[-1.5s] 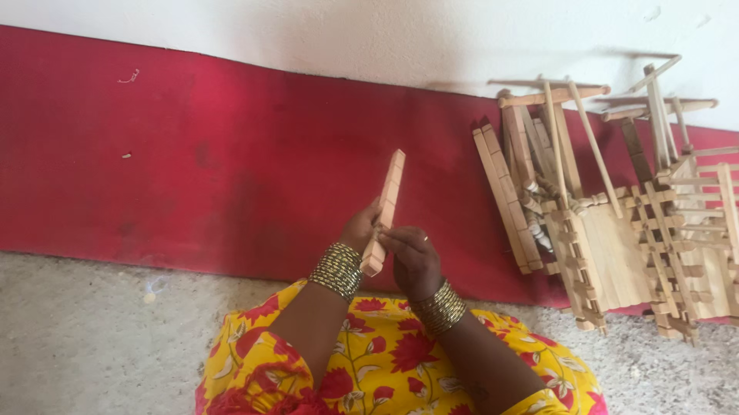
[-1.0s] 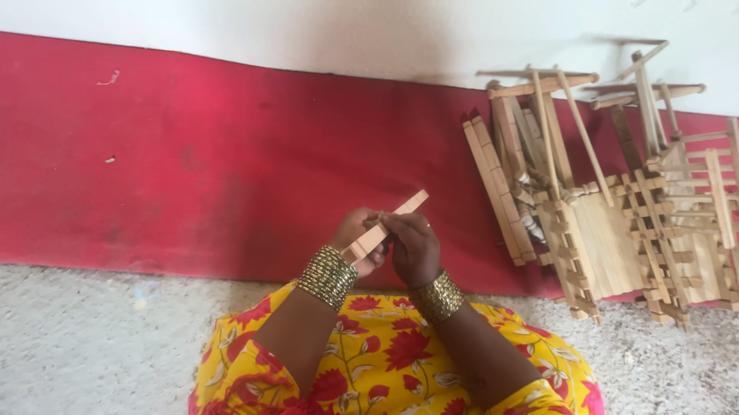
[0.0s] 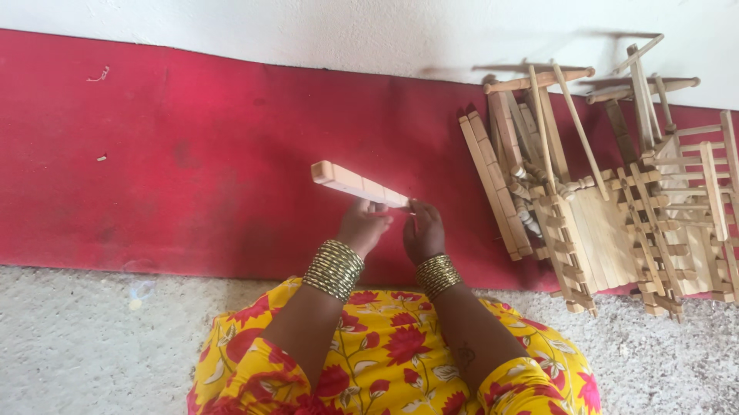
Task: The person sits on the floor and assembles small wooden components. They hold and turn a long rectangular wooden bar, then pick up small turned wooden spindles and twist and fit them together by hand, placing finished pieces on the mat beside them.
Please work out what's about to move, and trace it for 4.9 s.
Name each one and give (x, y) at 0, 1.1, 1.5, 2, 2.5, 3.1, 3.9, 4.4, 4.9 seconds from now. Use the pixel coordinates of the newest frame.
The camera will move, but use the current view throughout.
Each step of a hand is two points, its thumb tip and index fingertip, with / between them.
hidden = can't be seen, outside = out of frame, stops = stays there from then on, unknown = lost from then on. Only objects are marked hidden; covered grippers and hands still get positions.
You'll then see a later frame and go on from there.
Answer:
long grooved wooden bar: (364, 188) (367, 206) (370, 206) (369, 209) (363, 206) (373, 205) (372, 206) (377, 210) (365, 214)
left hand: (388, 210)/(389, 188) (381, 203)/(378, 196) (379, 214)/(379, 192) (383, 202)/(382, 195) (373, 207)/(368, 199) (386, 204)/(380, 198) (396, 203)/(385, 194) (396, 197)/(394, 200) (383, 208)/(378, 198)
right hand: (412, 215)/(410, 199) (413, 221)/(416, 200) (398, 224)/(400, 193) (389, 229)/(387, 198) (382, 230)/(385, 201) (421, 198)/(419, 185) (418, 203)/(411, 196) (429, 211)/(420, 208) (409, 209)/(400, 203)

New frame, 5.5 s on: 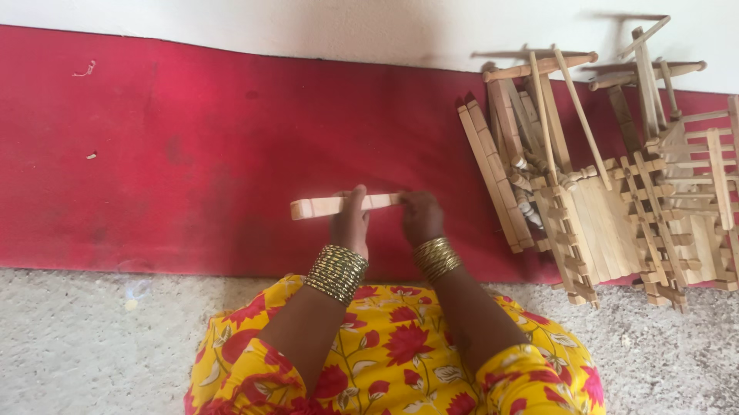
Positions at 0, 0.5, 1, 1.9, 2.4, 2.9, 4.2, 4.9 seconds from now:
long grooved wooden bar: (349, 204) (351, 200) (353, 197) (345, 197) (351, 198) (350, 196) (357, 201) (312, 160)
left hand: (360, 188)/(360, 194) (361, 189)/(359, 189) (366, 192)/(364, 185) (359, 182)/(361, 192) (361, 195)/(359, 188) (369, 191)/(378, 199) (377, 205)/(372, 198) (313, 168)/(326, 166)
right hand: (407, 197)/(401, 196) (393, 205)/(386, 200) (391, 207)/(379, 202) (412, 206)/(404, 203) (386, 210)/(373, 201) (390, 208)/(381, 201) (415, 197)/(411, 194) (372, 211)/(368, 205)

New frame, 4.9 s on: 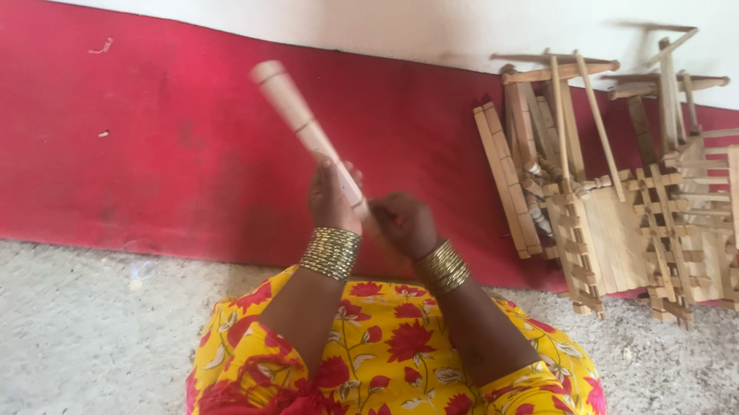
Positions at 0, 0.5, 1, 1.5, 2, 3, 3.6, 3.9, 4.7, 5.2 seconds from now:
long grooved wooden bar: (323, 152) (367, 193) (393, 220) (419, 241) (410, 237) (397, 223) (420, 234) (388, 208) (392, 207) (383, 204)
left hand: (325, 160)/(337, 159) (356, 174)/(367, 168) (400, 207)/(407, 205) (425, 215)/(437, 221) (417, 213)/(423, 232) (396, 185)/(415, 205) (428, 216)/(436, 226) (376, 180)/(398, 197) (389, 176)/(403, 183) (388, 189)/(388, 189)
right hand: (380, 207)/(377, 201) (389, 227)/(380, 221) (415, 218)/(402, 213) (471, 181)/(465, 177) (462, 178)/(455, 172) (412, 205)/(405, 200) (462, 183)/(453, 179) (393, 228)/(385, 222) (404, 215)/(394, 214) (393, 225)/(383, 220)

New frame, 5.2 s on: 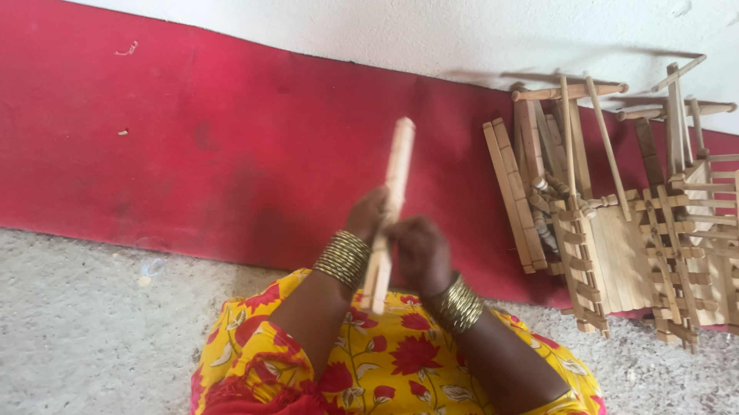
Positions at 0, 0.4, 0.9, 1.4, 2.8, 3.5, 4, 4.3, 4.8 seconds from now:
long grooved wooden bar: (390, 213) (431, 249) (389, 205) (399, 213) (416, 236) (408, 238) (400, 234) (378, 217) (368, 190)
left hand: (396, 199)/(396, 199) (434, 223)/(445, 217) (381, 185)/(397, 182) (392, 194)/(407, 190) (420, 213)/(431, 218) (414, 214)/(424, 223) (409, 211)/(416, 225) (395, 202)/(398, 218) (393, 207)/(401, 206)
right hand: (400, 235)/(390, 229) (468, 189)/(463, 183) (392, 234)/(388, 229) (416, 216)/(410, 218) (448, 197)/(441, 191) (431, 206)/(423, 198) (432, 205)/(424, 199) (410, 219)/(403, 210) (418, 211)/(413, 203)

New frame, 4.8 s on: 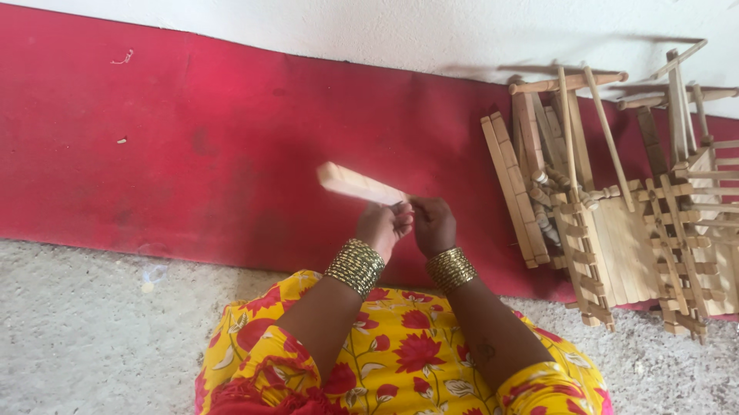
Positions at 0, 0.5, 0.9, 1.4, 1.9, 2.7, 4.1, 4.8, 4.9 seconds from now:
long grooved wooden bar: (367, 189) (366, 196) (371, 206) (391, 211) (382, 213) (379, 213) stops
left hand: (393, 205)/(402, 204) (388, 194)/(388, 194) (389, 193)/(396, 196) (396, 194)/(408, 196) (386, 200)/(397, 198) (384, 199)/(392, 196) (391, 205)/(397, 190) stops
right hand: (418, 208)/(414, 201) (437, 208)/(434, 204) (445, 201)/(435, 196) (453, 209)/(444, 192) (442, 216)/(435, 197) (440, 213)/(458, 175) (413, 221)/(415, 189) (401, 229)/(404, 195) (404, 227)/(404, 195)

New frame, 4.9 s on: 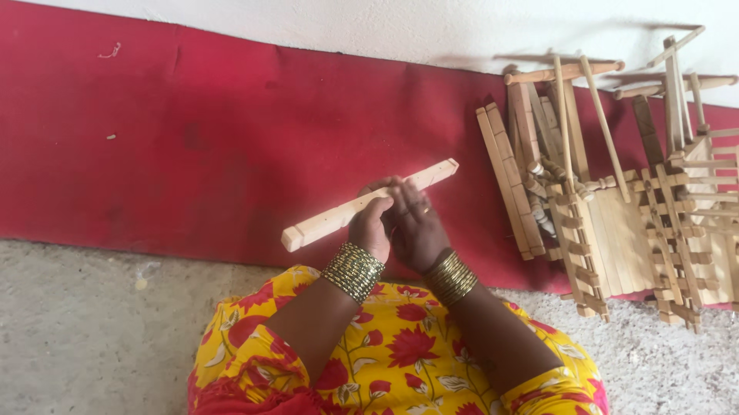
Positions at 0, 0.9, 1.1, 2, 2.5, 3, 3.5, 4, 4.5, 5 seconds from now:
left hand: (387, 200)/(389, 183) (376, 189)/(383, 183) (373, 190)/(383, 183) (375, 192)/(382, 183) (384, 197)/(384, 184) (397, 206)/(387, 177) (383, 180)/(383, 188) (392, 190)/(382, 190) (385, 196)/(382, 192) (380, 196)/(376, 187)
right hand: (400, 221)/(399, 188) (443, 199)/(448, 164) (409, 217)/(404, 184) (406, 219)/(399, 186) (403, 216)/(401, 186) (414, 211)/(416, 179) (414, 216)/(419, 184) (410, 217)/(412, 182) (397, 224)/(397, 188) (388, 231)/(389, 194)

